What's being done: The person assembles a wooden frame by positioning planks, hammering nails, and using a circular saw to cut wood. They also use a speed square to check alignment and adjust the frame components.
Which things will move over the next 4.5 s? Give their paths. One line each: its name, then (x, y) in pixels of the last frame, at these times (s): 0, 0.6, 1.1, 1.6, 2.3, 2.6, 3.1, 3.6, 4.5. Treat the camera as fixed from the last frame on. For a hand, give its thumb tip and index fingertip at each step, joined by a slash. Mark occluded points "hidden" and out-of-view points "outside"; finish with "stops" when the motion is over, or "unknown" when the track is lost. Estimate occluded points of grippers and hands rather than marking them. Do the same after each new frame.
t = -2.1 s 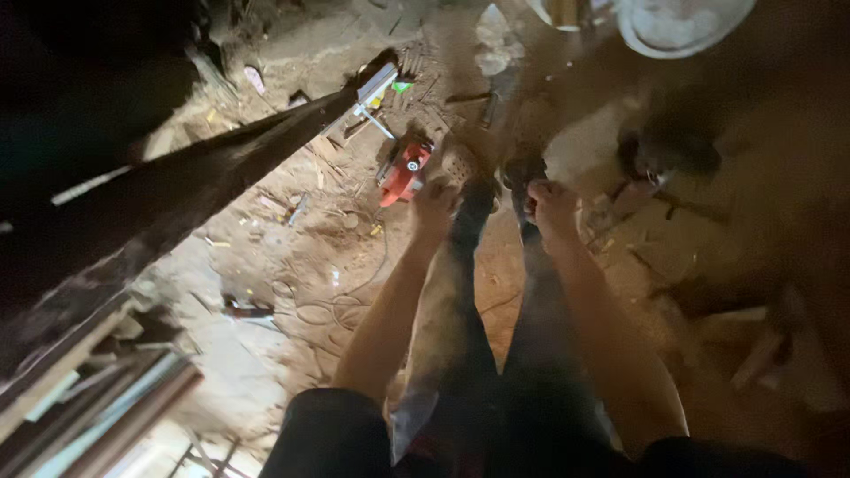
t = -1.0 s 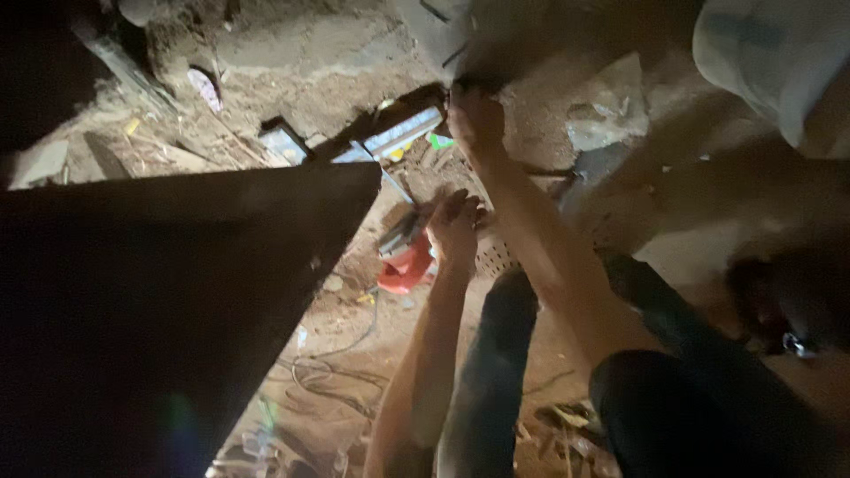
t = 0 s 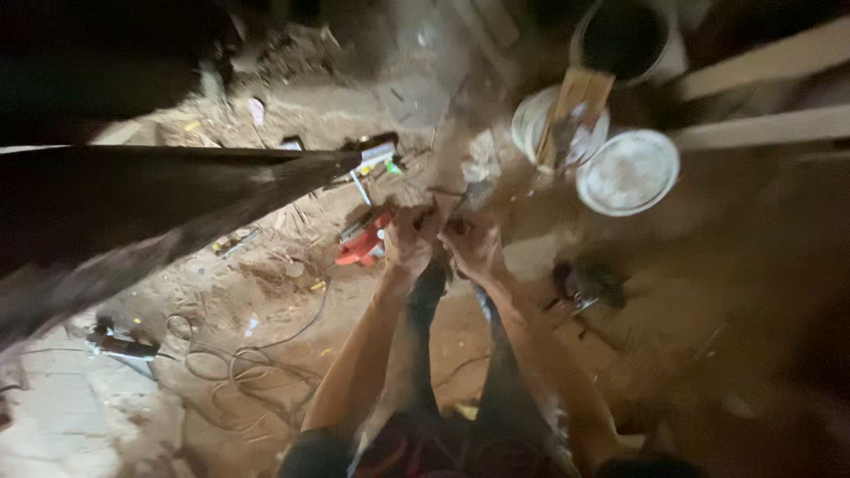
left hand: (439, 215)/(431, 216) (252, 389)/(252, 371) outside outside outside outside outside outside outside
right hand: (447, 231)/(448, 229) (314, 369)/(328, 364) outside outside outside outside outside outside outside

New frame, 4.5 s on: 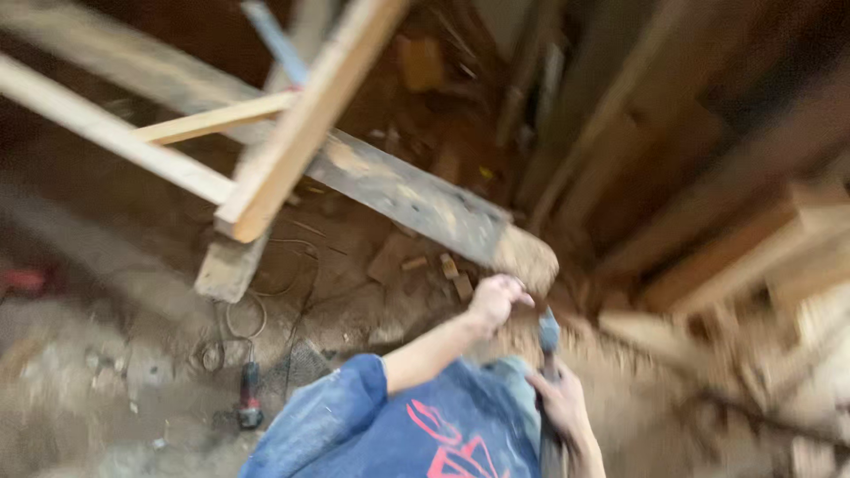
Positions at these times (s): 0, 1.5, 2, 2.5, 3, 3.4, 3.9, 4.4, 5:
hatchet with wooden handle: (550, 378) (606, 118) outside outside outside outside outside outside outside
small steel nail: hidden (505, 89) outside outside outside outside outside outside outside
left hand: (516, 286)/(522, 288) (500, 93)/(496, 95) outside outside outside outside outside outside outside
right hand: (528, 374)/(537, 380) (592, 117)/(591, 123) outside outside outside outside outside outside outside

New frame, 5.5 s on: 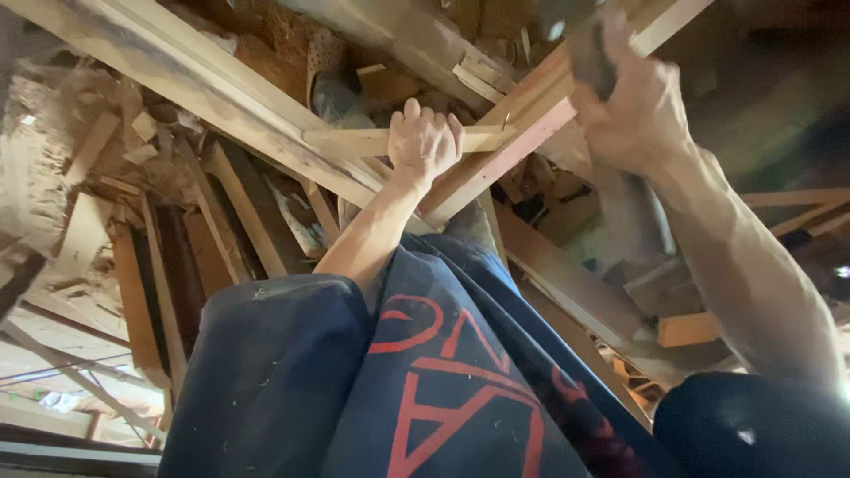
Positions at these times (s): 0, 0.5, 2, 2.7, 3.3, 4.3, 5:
hatchet with wooden handle: (600, 93) (619, 88) (594, 81) (625, 84) (526, 133) (415, 173) (368, 152)
left hand: (452, 115)/(436, 131) (451, 118)/(435, 135) (452, 116)/(437, 133) (453, 117)/(435, 132) (458, 120)/(444, 109) (317, 114)/(313, 98) (314, 124)/(304, 82)
right hand: (574, 92)/(588, 31) (602, 79)/(607, 40) (553, 96)/(575, 52) (577, 99)/(611, 39) (499, 163)/(511, 101) (391, 196)/(401, 140) (367, 173)/(361, 111)

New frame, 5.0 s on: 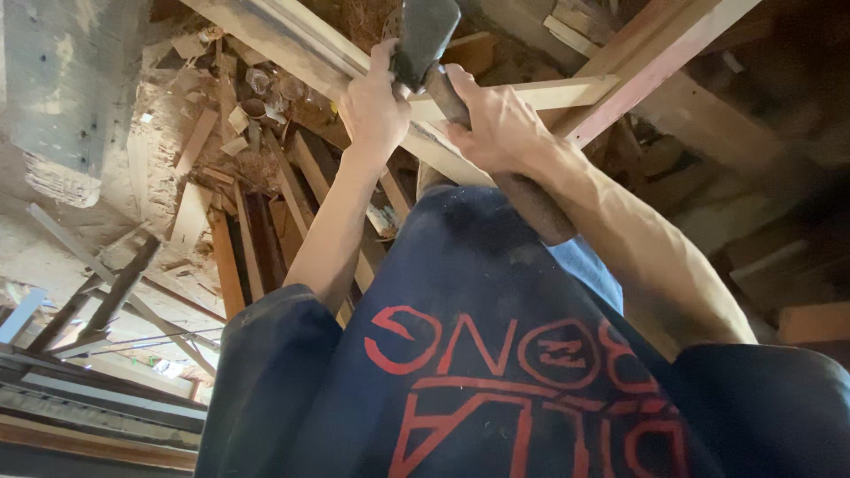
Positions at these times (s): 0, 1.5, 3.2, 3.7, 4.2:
hatchet with wooden handle: (458, 106) (543, 121) (508, 56) (468, 90) (482, 118)
left hand: (401, 88)/(394, 43) (422, 84)/(405, 49) (537, 88)/(526, 62) (459, 100)/(478, 52) (455, 82)/(464, 72)
right hand: (457, 128)/(453, 63) (530, 134)/(551, 75) (480, 89)/(505, 19) (458, 120)/(458, 41) (456, 139)/(456, 64)

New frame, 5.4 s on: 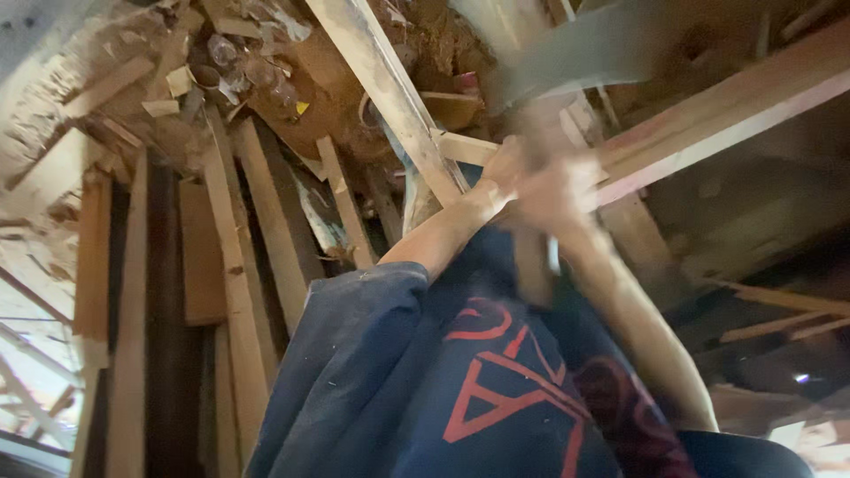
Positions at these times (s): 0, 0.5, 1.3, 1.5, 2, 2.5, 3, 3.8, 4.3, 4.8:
hatchet with wooden handle: (545, 139) (498, 154) (531, 139) (583, 152) (706, 127) (690, 138) (696, 130) (616, 175) (654, 181) (704, 147)
left hand: (554, 164)/(537, 152) (487, 132)/(518, 139) (508, 140)/(539, 144) (562, 150)/(562, 133) (551, 147)/(534, 158) (551, 148)/(535, 159) (550, 154)/(535, 164) (549, 153)/(529, 164) (551, 152)/(531, 158) (586, 140)/(579, 117)
right hand: (494, 149)/(533, 87) (483, 177)/(488, 115) (509, 147)/(520, 87) (563, 170)/(575, 131) (676, 149)/(671, 129) (682, 167)/(689, 144) (650, 144)/(673, 126) (603, 164)/(600, 166) (645, 176)/(650, 159) (661, 158)/(672, 138)

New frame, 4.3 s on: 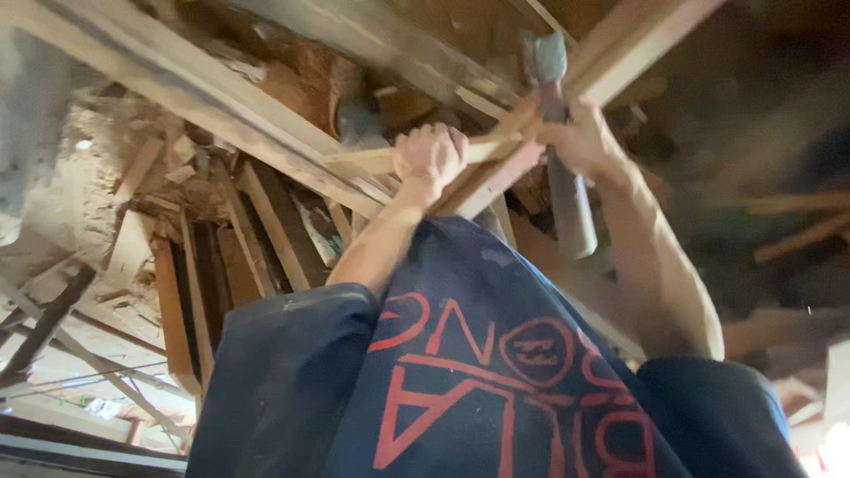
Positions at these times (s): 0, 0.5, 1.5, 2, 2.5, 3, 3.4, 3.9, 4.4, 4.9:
hatchet with wooden handle: (559, 133) (601, 81) (565, 60) (568, 61) (576, 60) (580, 65) (592, 68) (588, 65) (589, 74) (616, 144)
left hand: (454, 132)/(443, 143) (481, 111)/(470, 90) (508, 85)/(482, 118) (514, 90)/(489, 133) (518, 90)/(485, 105) (513, 89)/(487, 133) (515, 90)/(486, 114) (517, 92)/(490, 116) (519, 101)/(484, 100) (474, 135)/(449, 138)
right hand: (545, 132)/(551, 110) (556, 108)/(568, 81) (543, 83)/(554, 69) (550, 90)/(563, 78) (552, 87)/(569, 78) (537, 101)/(542, 73) (533, 96)/(545, 74) (536, 97)/(553, 77) (543, 102)/(550, 73) (596, 144)/(606, 105)

